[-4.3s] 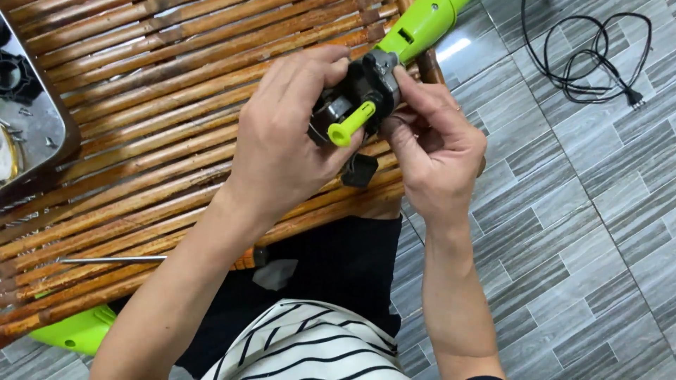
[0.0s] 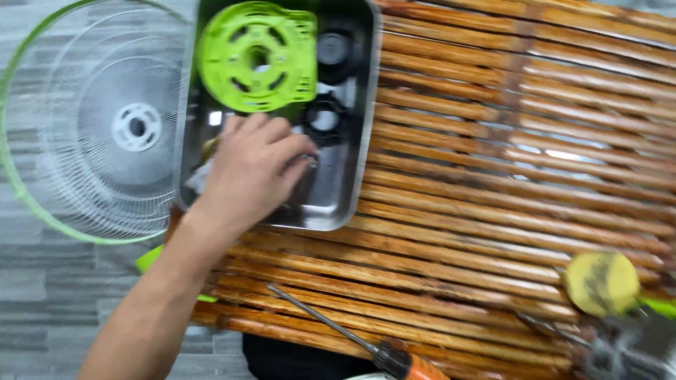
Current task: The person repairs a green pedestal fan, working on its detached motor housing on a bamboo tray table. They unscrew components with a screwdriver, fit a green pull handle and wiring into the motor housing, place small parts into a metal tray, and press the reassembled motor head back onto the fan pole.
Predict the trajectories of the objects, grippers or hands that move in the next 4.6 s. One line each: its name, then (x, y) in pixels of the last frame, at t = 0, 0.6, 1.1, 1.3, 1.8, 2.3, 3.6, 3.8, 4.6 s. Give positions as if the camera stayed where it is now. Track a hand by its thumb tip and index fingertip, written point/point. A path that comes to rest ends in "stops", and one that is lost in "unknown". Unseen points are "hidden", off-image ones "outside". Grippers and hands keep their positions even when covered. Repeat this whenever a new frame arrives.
grey fan motor with green pull knob: (634, 350) outside outside outside outside outside outside outside outside
small silver screw: (314, 161) (426, 293) outside outside outside outside hidden hidden hidden
left hand: (305, 157)/(306, 149) (413, 302)/(426, 299) outside outside outside outside outside outside outside
right hand: (670, 316)/outside outside outside outside outside outside outside outside outside

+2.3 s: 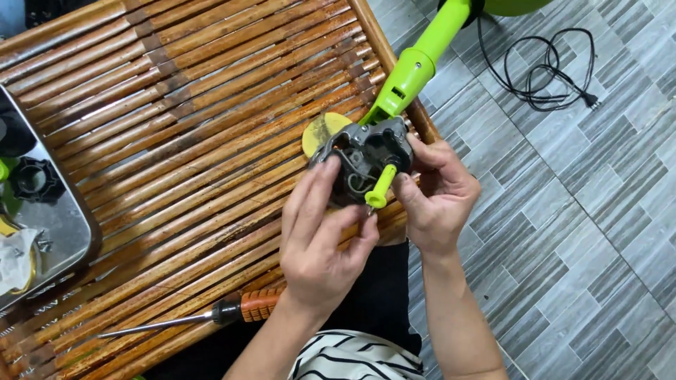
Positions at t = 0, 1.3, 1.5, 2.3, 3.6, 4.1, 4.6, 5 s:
grey fan motor with green pull knob: (359, 164) (371, 154) (367, 152) (376, 145) (395, 138) (384, 157) (374, 159) (371, 157)
black capacitor with wires: (349, 188) (376, 153) (376, 151) (380, 144) hidden (380, 161) (375, 162) (367, 151)
small silver screw: (370, 212) hidden hidden hidden hidden (398, 134) (390, 137) (391, 137)
left hand: (372, 213)/(361, 207) (381, 193)/(379, 182) (380, 196)/(379, 188) (368, 179)/(370, 174) (380, 146)/(380, 141) (384, 131)/(375, 129) (378, 143)/(387, 126) (381, 149)/(400, 134)
right hand: (398, 177)/(409, 144) (403, 180)/(416, 147) (402, 179)/(415, 147) (403, 172)/(396, 152) (396, 184)/(394, 148) (399, 183)/(399, 148) (395, 185)/(399, 152) (395, 183)/(395, 153)

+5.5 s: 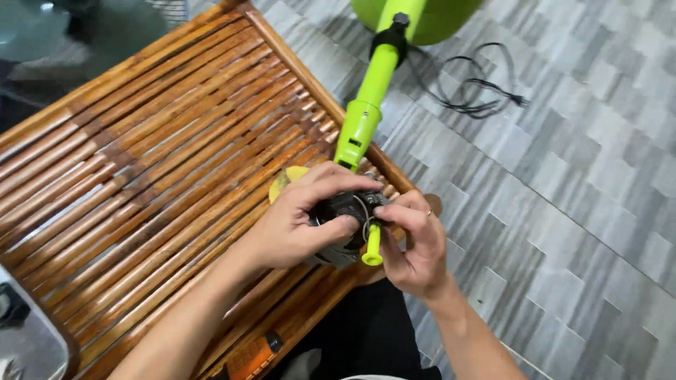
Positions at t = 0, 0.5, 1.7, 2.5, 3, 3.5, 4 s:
grey fan motor with green pull knob: (340, 222) (345, 227) (349, 237) (346, 235) (345, 233) (346, 233) (355, 237)
orange-handled screwdriver: (248, 359) (248, 359) (477, 336) (476, 329) (472, 330) (477, 331) (424, 350)
black capacitor with wires: (343, 209) (354, 211) (359, 219) (359, 218) (358, 217) (359, 215) (367, 222)
left hand: (350, 227)/(373, 189) (357, 232)/(377, 192) (365, 235)/(393, 200) (363, 236)/(390, 202) (362, 233)/(390, 200) (362, 234)/(390, 201) (370, 242)/(399, 210)
right hand: (375, 230)/(379, 213) (389, 266)/(430, 230) outside outside outside outside outside

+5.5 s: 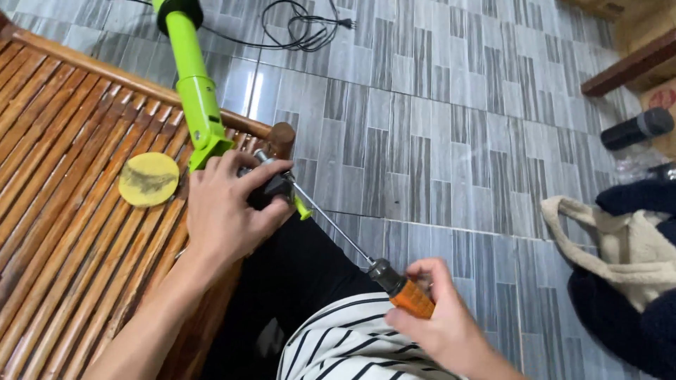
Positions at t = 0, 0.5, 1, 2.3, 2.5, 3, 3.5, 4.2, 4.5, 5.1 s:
grey fan motor with green pull knob: (259, 190) (256, 190) (262, 190) (259, 190) (260, 191) (259, 189) (260, 198) (258, 199) (262, 201) (269, 199)
orange-handled screwdriver: (372, 263) (369, 272) (372, 279) (365, 274) (361, 280) (359, 279) (370, 282) (371, 274) (385, 273) (378, 277)
black capacitor with wires: (275, 188) (273, 191) (281, 195) (279, 191) (280, 194) (280, 190) (284, 202) (276, 196) (282, 198) (288, 198)
left hand: (281, 203)/(287, 165) (281, 202)/(284, 166) (289, 204)/(291, 169) (291, 199)/(288, 167) (291, 201)/(289, 169) (290, 203)/(291, 168) (292, 211)/(291, 176) (282, 215)/(264, 185) (283, 209)/(268, 190) (290, 209)/(272, 190)
right hand: (401, 305)/(408, 277) (398, 312)/(388, 296) (402, 313)/(391, 310) (397, 312)/(378, 300) (386, 309)/(368, 320) (392, 304)/(363, 318) (389, 286)/(388, 317) (402, 309)/(402, 282) (409, 323)/(418, 288) (419, 296)/(399, 322)

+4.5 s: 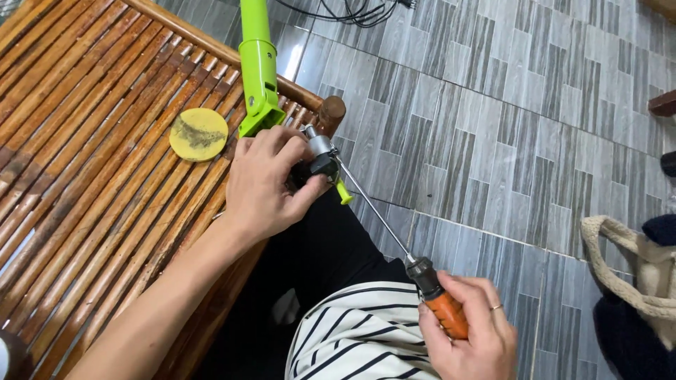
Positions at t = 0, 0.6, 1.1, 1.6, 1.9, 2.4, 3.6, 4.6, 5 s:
grey fan motor with green pull knob: (301, 167) (308, 166) (298, 159) (291, 148) (291, 143) (290, 142) (170, 210) (110, 226) (125, 218)
orange-handled screwdriver: (411, 259) (401, 261) (406, 281) (433, 313) (417, 288) (398, 284) (265, 152) (143, 140) (130, 142)
black capacitor with wires: (321, 167) (327, 168) (322, 166) (321, 154) (319, 149) (315, 150) (128, 206) (54, 230) (84, 212)
left hand: (320, 178)/(308, 157) (327, 179)/(312, 157) (327, 182)/(327, 143) (319, 167)/(314, 144) (319, 158)/(309, 142) (311, 163)/(304, 144) (138, 211)/(131, 194) (122, 245)/(36, 226) (194, 226)/(27, 223)
right hand: (428, 310)/(443, 279) (441, 287)/(416, 308) (428, 319)/(432, 288) (449, 323)/(447, 328) (426, 321)/(437, 298) (419, 313)/(403, 299) (257, 200)/(258, 177) (149, 183)/(157, 168) (130, 184)/(150, 150)

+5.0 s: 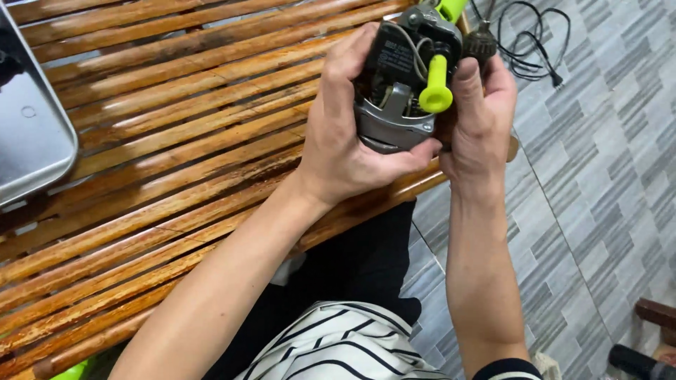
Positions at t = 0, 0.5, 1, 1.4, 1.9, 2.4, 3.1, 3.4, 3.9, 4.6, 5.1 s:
grey fan motor with green pull knob: (401, 90) (398, 93) (396, 116) (391, 107) (381, 96) (374, 96) (397, 94) (393, 89) (395, 89) (398, 86) (413, 87)
orange-handled screwdriver: (483, 32) (459, 93) (444, 130) (444, 135) (444, 124) (455, 116) (457, 113) (456, 117) (459, 117) (453, 117) (473, 122)
black capacitor with wires: (396, 58) (369, 72) (395, 81) (380, 74) (355, 63) (341, 57) hidden hidden hidden (377, 23) (403, 40)
small silver screw: hidden hidden hidden hidden hidden (363, 162) (410, 102) (428, 78) (457, 41) hidden hidden
left hand: (438, 143)/(373, 30) (413, 164)/(350, 39) (227, 212)/(217, 181) outside outside (347, 173)/(347, 156) (446, 58)/(521, 3) (447, 56)/(493, 21) (420, 60)/(466, 35) (405, 53)/(405, 21) (436, 108)/(433, 11)
right hand: (467, 70)/(452, 48) (459, 84)/(454, 90) (439, 142)/(441, 111) (437, 143)/(439, 129) (420, 146)/(425, 123) (432, 146)/(423, 136) (436, 144)/(423, 137) (440, 146)/(425, 136) (437, 146)/(429, 139) (429, 150)/(421, 141) (459, 155)/(460, 126)

